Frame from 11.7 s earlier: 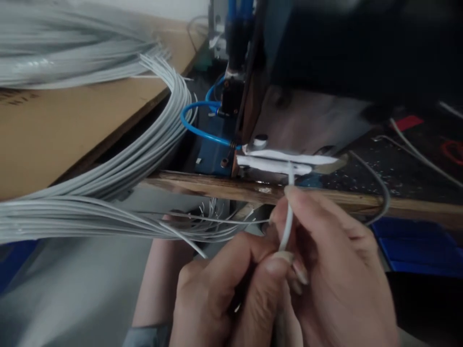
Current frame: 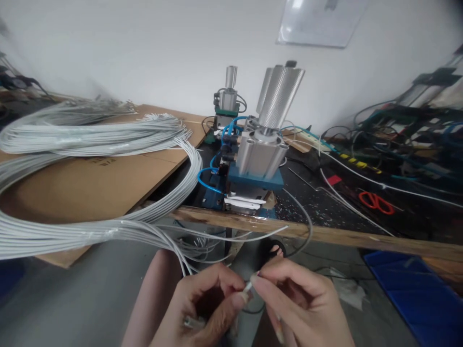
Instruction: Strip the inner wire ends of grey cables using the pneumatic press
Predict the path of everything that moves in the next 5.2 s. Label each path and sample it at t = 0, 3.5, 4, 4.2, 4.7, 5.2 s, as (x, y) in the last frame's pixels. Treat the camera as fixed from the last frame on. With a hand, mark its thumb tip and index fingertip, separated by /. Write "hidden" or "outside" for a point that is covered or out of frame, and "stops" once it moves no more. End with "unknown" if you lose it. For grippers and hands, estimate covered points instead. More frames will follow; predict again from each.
grey cable: (247, 287) (242, 271) (244, 264) (245, 253) (247, 227) (249, 222)
right hand: (248, 281)/(257, 295) (239, 276)/(247, 270) (247, 241)/(244, 255) (245, 239)/(236, 252) (242, 217)/(242, 225) (247, 211)/(247, 220)

